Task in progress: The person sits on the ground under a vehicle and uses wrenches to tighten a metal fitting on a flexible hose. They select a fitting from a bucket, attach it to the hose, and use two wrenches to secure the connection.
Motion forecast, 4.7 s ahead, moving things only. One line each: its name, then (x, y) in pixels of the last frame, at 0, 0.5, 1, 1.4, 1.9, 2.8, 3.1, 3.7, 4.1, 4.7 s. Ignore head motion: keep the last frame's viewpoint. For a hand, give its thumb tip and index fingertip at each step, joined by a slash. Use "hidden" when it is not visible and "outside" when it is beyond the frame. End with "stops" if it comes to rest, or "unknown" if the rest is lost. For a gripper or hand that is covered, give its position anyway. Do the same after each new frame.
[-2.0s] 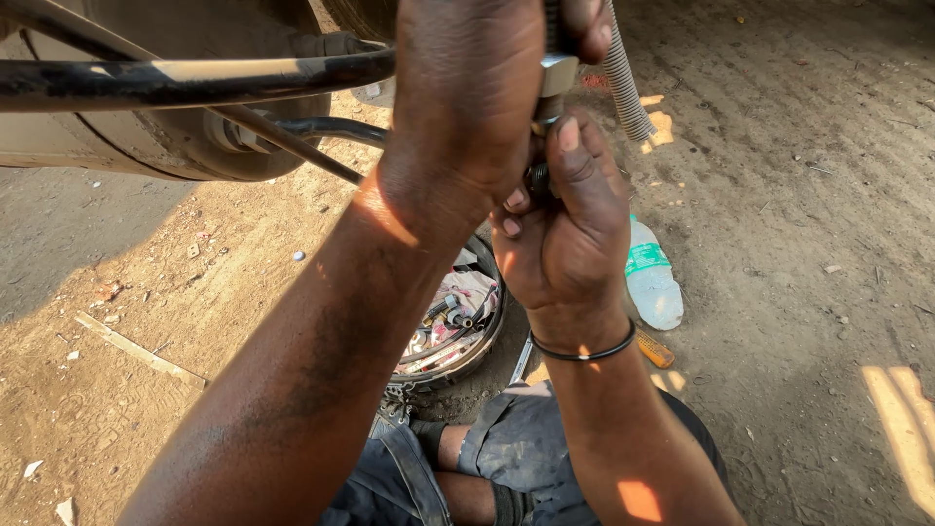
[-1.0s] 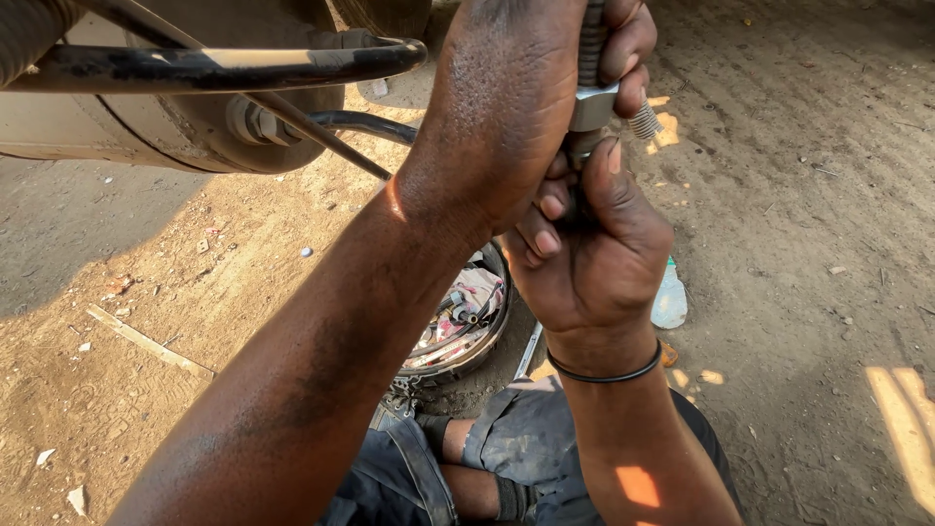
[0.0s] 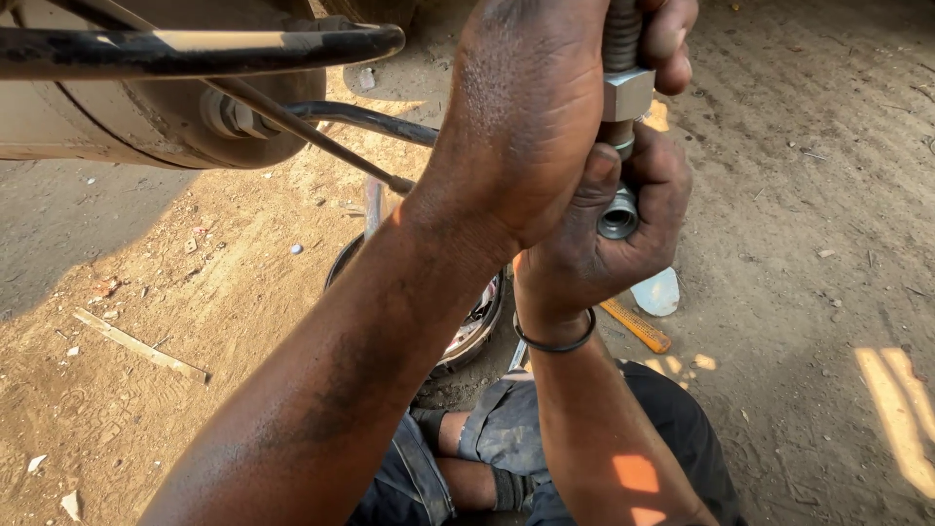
grey ribbed flexible hose: (621, 38) (655, 53) (629, 44) (631, 53) (610, 113) (598, 152) (584, 178) (621, 149) (691, 160) (711, 153)
large steel hex nut: (627, 95) (658, 110) (631, 95) (630, 90) (595, 2) (596, 16) (589, 31) (606, 31) (645, 30) (635, 40)
threaded steel hex fitting: (617, 216) (620, 205) (648, 218) (673, 180) (658, 187) (636, 239) (646, 238) (650, 229) (693, 246) (730, 239)
left hand: outside/(655, 38) outside/(704, 59) outside/(657, 43) (674, 49)/(693, 46) outside/(658, 13) outside outside/(620, 11) outside/(614, 15) outside/(656, 44) outside/(658, 60)
right hand: (603, 153)/(607, 141) (703, 158)/(619, 172) (737, 130)/(608, 164) (621, 144)/(610, 139) (610, 152)/(590, 160) (575, 196)/(606, 175) (568, 226)/(621, 166) (598, 190)/(614, 184) (673, 200)/(685, 168) (731, 183)/(686, 173)

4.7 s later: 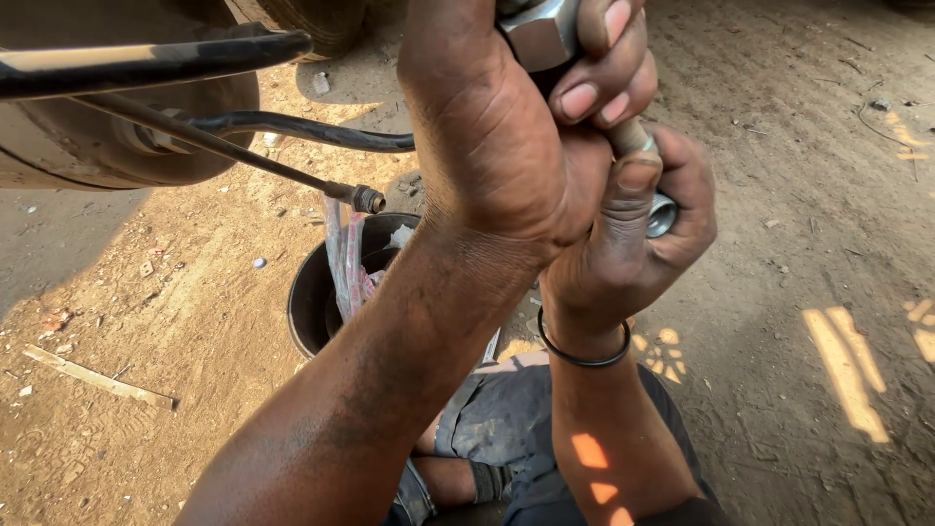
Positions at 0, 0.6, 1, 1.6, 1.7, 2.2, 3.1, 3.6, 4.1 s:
grey ribbed flexible hose: (628, 136) (602, 136) (590, 102) (655, 122) (667, 135) (642, 126) (610, 115) (592, 120) (574, 126)
threaded steel hex fitting: (659, 216) (612, 205) (614, 208) (663, 199) (654, 202) (612, 213) (617, 218) (604, 199) hidden
left hand: outside/(566, 50) outside/(540, 77) outside/(533, 29) outside/(600, 46) outside/(600, 51) outside/(590, 69) outside/(551, 60) unknown
right hand: (652, 163)/(616, 157) (662, 121)/(606, 174) (667, 124)/(587, 181) (629, 178)/(672, 135) (641, 187)/(684, 147) (689, 146)/(621, 132) (588, 179)/(628, 137) (572, 153)/(602, 134) (564, 187)/(591, 159)

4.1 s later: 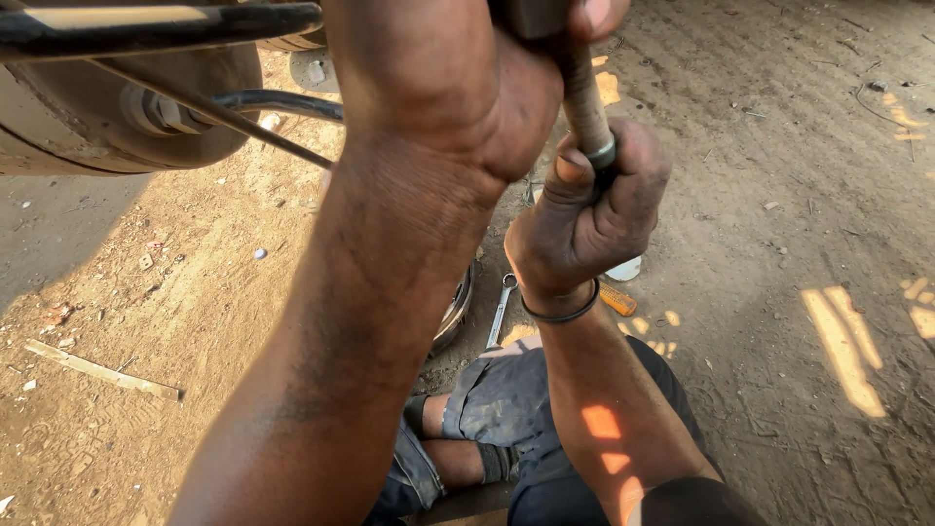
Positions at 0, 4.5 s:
right hand: (572, 162)/(598, 135) (675, 98)/(602, 156)

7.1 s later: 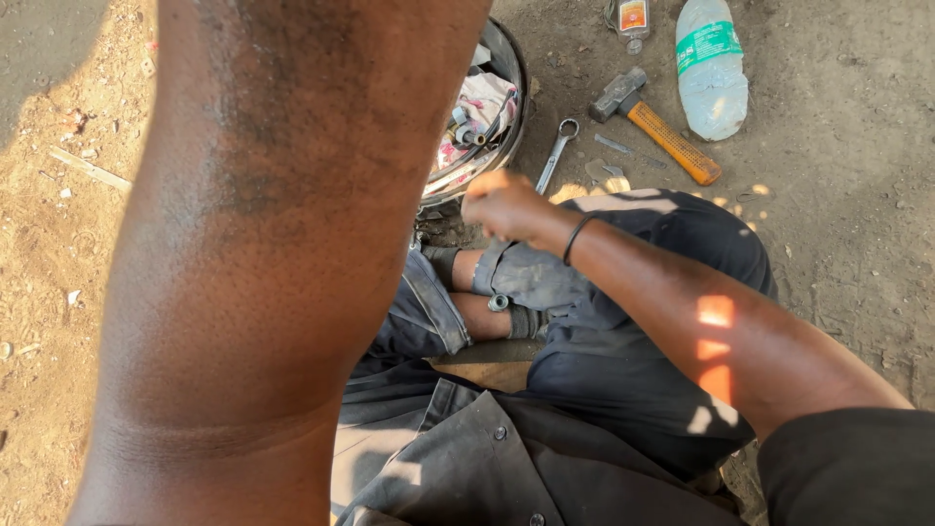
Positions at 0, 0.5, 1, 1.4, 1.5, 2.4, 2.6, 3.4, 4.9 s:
right hand: (462, 219)/(466, 218) outside outside outside outside outside outside outside outside

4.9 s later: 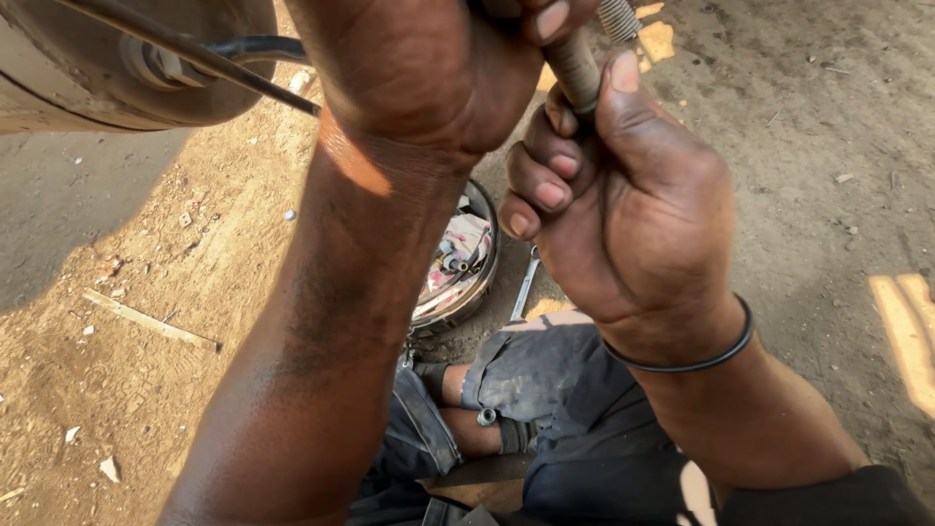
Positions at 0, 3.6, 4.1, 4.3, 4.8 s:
grey ribbed flexible hose: (574, 70) hidden hidden hidden outside
threaded steel hex fitting: (486, 416) hidden (460, 307) (607, 8) outside
right hand: (642, 54)/(572, 134) (486, 416)/(490, 410) (483, 314)/(482, 297) (613, 73)/(599, 45) (604, 31)/outside

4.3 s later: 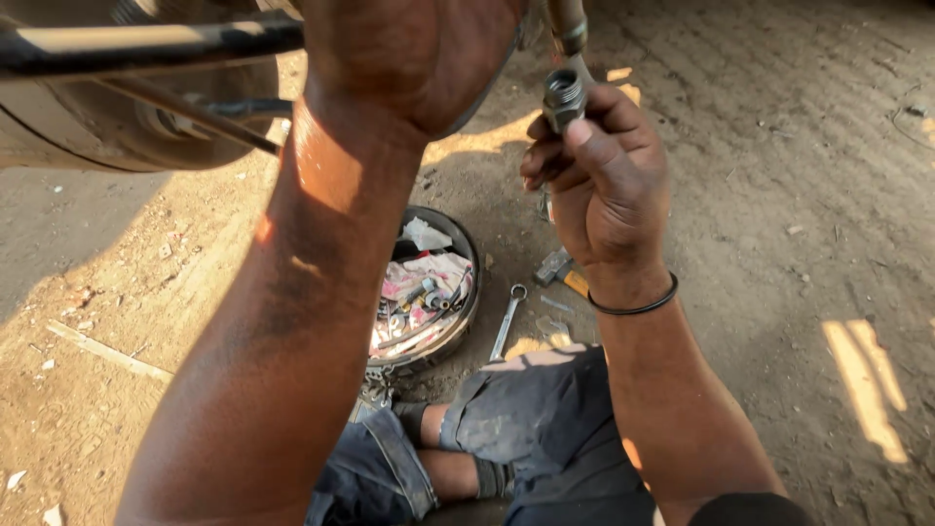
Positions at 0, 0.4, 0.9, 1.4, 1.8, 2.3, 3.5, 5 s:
grey ribbed flexible hose: hidden (543, 4) outside outside outside outside hidden (563, 16)
large steel hex nut: hidden hidden outside (514, 34) (527, 39) outside (546, 23) (581, 60)
threaded steel hex fitting: (564, 99) (557, 73) (529, 63) (524, 82) (534, 73) (546, 50) (555, 57) (575, 96)
right hand: (580, 137)/(568, 111) (570, 104)/(565, 67) (555, 84)/(533, 52) (538, 96)/(523, 69) (555, 82)/(528, 64) (568, 63)/(536, 44) (585, 62)/(543, 46) (608, 84)/(529, 98)

